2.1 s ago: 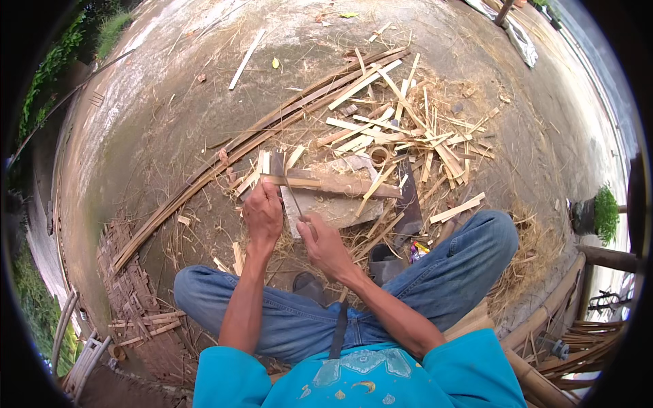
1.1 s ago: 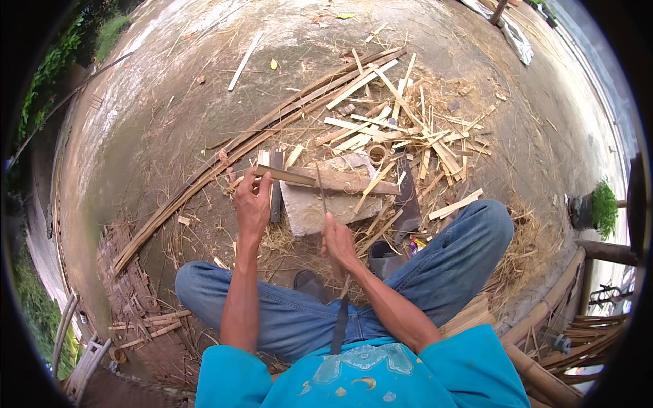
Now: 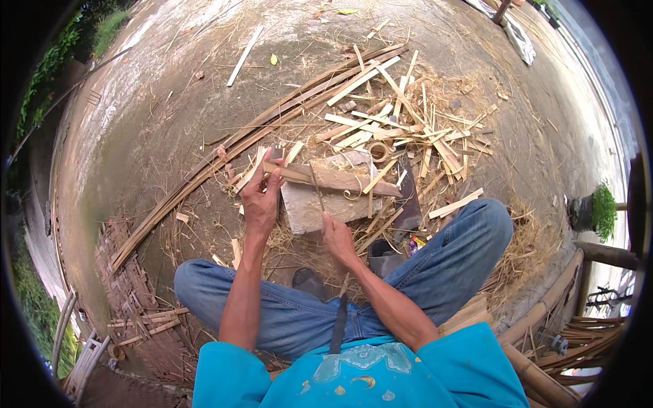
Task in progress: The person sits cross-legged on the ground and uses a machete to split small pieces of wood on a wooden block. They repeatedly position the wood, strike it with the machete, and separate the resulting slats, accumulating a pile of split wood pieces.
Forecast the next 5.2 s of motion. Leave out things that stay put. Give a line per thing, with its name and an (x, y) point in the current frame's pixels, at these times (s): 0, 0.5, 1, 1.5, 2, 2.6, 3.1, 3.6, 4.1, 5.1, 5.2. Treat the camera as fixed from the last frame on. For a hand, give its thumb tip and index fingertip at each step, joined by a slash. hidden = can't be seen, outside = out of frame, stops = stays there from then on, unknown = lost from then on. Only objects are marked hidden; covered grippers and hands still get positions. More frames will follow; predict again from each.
machete with wooden handle: (321, 204) (311, 207) (319, 205) (291, 215) (308, 207) (305, 208) (314, 206) (319, 202) (326, 159) (374, 127) (367, 135)
pale bamboo slat: (288, 173) (286, 174) (280, 176) (271, 177) (271, 178) (278, 175) (279, 174) (284, 161) (284, 153) (311, 160) (312, 168)
left hand: (278, 171)/(271, 151) (282, 173)/(276, 157) (263, 167)/(270, 179) (248, 169)/(261, 186) (247, 168)/(263, 189) (255, 165)/(269, 184) (259, 163)/(273, 182) (295, 168)/(297, 164) (279, 164)/(298, 171) (297, 181)/(304, 190) (299, 187)/(298, 188)
right hand: (324, 214)/(324, 233) (320, 219)/(321, 239) (323, 215)/(317, 237) (298, 216)/(301, 236) (311, 213)/(315, 233) (310, 216)/(315, 230) (316, 211)/(322, 228) (322, 210)/(325, 232) (331, 170)/(345, 181) (377, 136)/(379, 164) (371, 142)/(372, 170)

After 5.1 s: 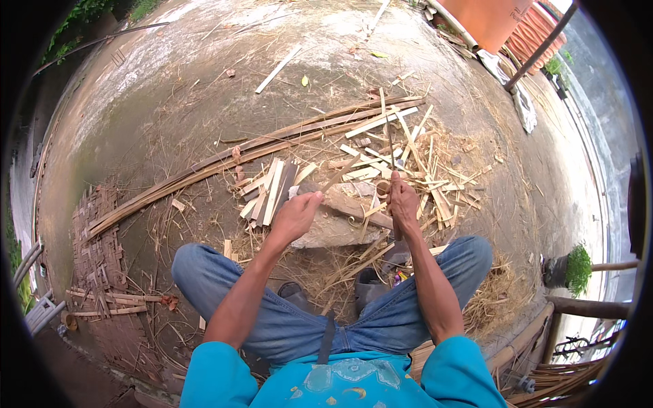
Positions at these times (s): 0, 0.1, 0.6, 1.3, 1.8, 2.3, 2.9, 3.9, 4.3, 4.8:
machete with wooden handle: (393, 165) (385, 170) (339, 216) (327, 216) (333, 217) (323, 211) (330, 218) (350, 193) (378, 164) (376, 165)
pale bamboo slat: (335, 180) (331, 187) (308, 199) (302, 187) (307, 184) (303, 185) (302, 184) (318, 159) (333, 166) (349, 177)
left hand: (318, 195)/(320, 205) (317, 202)/(313, 203) (293, 204)/(286, 184) (288, 177)/(287, 177) (295, 175)/(294, 173) (296, 170)/(294, 178) (292, 169)/(291, 178) (317, 174)/(323, 178) (324, 185)/(326, 195) (335, 195)/(332, 195)
right hand: (394, 173)/(389, 198) (388, 177)/(381, 202) (341, 223)/(344, 242) (326, 223)/(328, 244) (334, 226)/(330, 250) (329, 221)/(321, 245) (332, 225)/(327, 247) (349, 204)/(349, 220) (377, 171)/(384, 189) (359, 175)/(360, 183)

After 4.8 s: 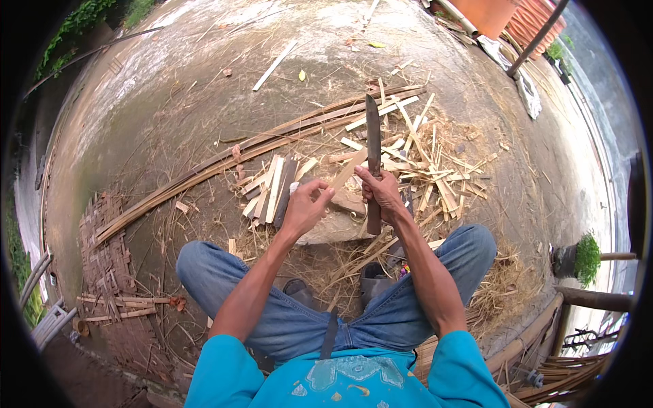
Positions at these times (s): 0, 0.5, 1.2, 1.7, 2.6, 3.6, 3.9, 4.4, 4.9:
machete with wooden handle: (373, 158) (362, 163) (341, 181) (356, 178) (375, 173) (379, 188) (379, 189) (379, 185) (345, 221)
pale bamboo slat: (347, 171) (310, 171) (297, 169) (330, 152) (189, 109) (229, 274) (226, 269) (224, 273) hidden
bunch of pale bamboo slats: (232, 246) (232, 246) (232, 246) (232, 246) (232, 246) (229, 290) (231, 289) (225, 289) hidden
left hand: (332, 190)/(330, 191) (309, 176)/(311, 178) (297, 174)/(297, 170) (335, 195)/(337, 202) (200, 139)/(211, 134) (249, 289)/(208, 290) (243, 295)/(210, 295) (242, 295)/(213, 299) (169, 193)/(166, 186)
right hand: (356, 169)/(358, 177) (347, 183)/(352, 190) (328, 199)/(332, 207) (338, 191)/(338, 193) (360, 184)/(354, 187) (367, 195)/(365, 199) (366, 195)/(363, 199) (367, 195)/(364, 200) (337, 224)/(328, 236)

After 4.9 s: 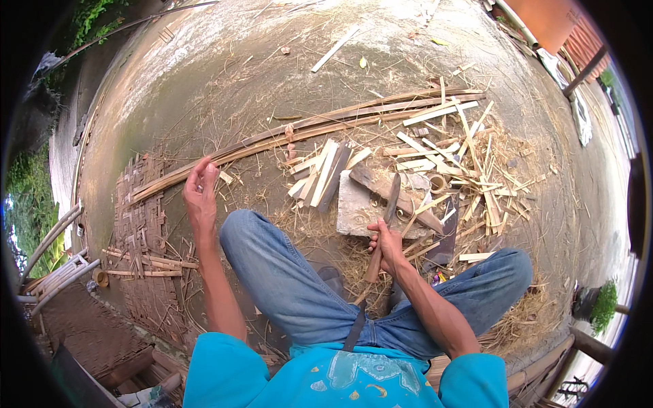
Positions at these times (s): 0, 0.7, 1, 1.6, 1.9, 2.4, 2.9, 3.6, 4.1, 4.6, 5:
machete with wooden handle: (388, 216) (406, 200) (455, 172) (445, 148) (463, 127) (450, 177) (461, 216) (438, 217) (378, 215) (355, 207) (377, 213)
dark-backed bamboo slat: hidden hidden hidden (438, 153) (436, 152) (411, 214) (393, 167) (374, 166) (369, 174) stops
left hand: (212, 165)/(209, 158) (346, 197)/(337, 192) (367, 214)/(377, 187) (364, 221)/(378, 194) (385, 196)/(381, 180) (412, 200)/(412, 205) (392, 153)/(399, 154) (371, 159)/(370, 151) (349, 153)/(347, 170) (347, 151)/(345, 173) (348, 149)/(347, 168)
right hand: (380, 219)/(369, 229) (391, 202)/(386, 208) (445, 183)/(447, 184) (441, 160)/(446, 159) (447, 139)/(450, 142) (435, 192)/(433, 195) (452, 223)/(445, 229) (425, 217)/(428, 221) (368, 226)/(370, 227) (360, 224)/(351, 230) (378, 222)/(369, 239)

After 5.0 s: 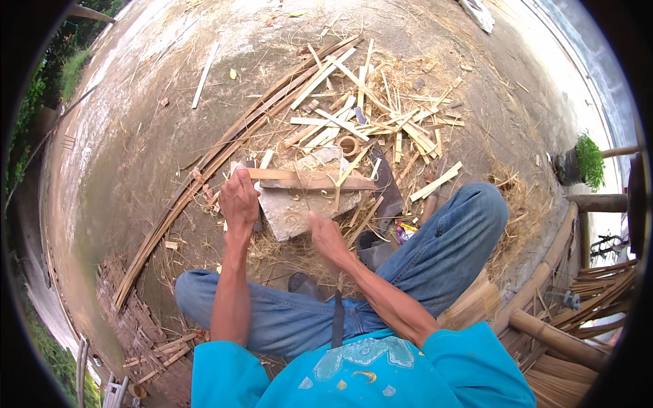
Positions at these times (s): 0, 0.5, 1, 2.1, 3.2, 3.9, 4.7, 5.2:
machete with wooden handle: (306, 204) (311, 203) (283, 196) (285, 195) (310, 196) (315, 207) (374, 129) (309, 178)
dark-backed bamboo slat: (270, 174) (270, 171) (274, 172) (267, 167) (296, 140) (323, 155) (301, 127) (279, 149)
left hand: (240, 166)/(252, 182) (241, 160)/(252, 158) (251, 163)/(260, 169) (249, 168)/(246, 161) (287, 150)/(287, 149) (296, 156)/(295, 149) (297, 147)/(300, 153) (277, 179)/(285, 182)
right hand: (310, 212)/(314, 230) (317, 209)/(309, 229) (294, 211)/(288, 227) (295, 211)/(289, 224) (316, 205)/(315, 222) (319, 217)/(318, 234) (376, 142)/(385, 156) (321, 187)/(338, 185)

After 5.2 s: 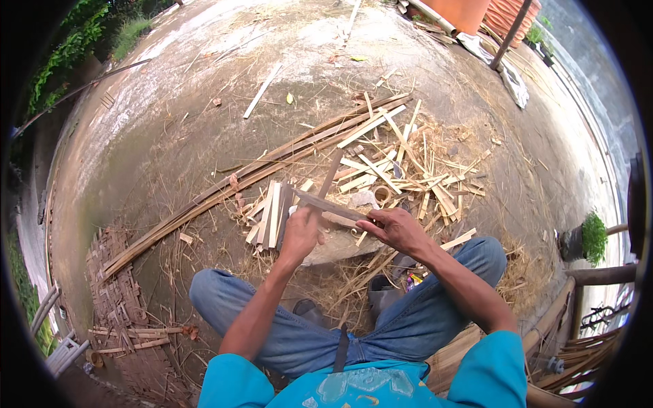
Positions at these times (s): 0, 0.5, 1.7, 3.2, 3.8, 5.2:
machete with wooden handle: (350, 214) (351, 201) (410, 160) (344, 204) (341, 202) (335, 196)
dark-backed bamboo slat: (328, 182) (316, 194) (373, 203) (335, 208) (334, 208) (328, 224)
left hand: (319, 208)/(324, 213) (309, 203)/(323, 212) (329, 212)/(320, 200) (335, 207)/(334, 188) (333, 206)/(332, 189) (335, 225)/(323, 203)
right hand: (360, 225)/(372, 226) (360, 213)/(369, 218) (390, 179)/(394, 177) (352, 207)/(342, 232) (348, 207)/(339, 231) (344, 207)/(338, 191)

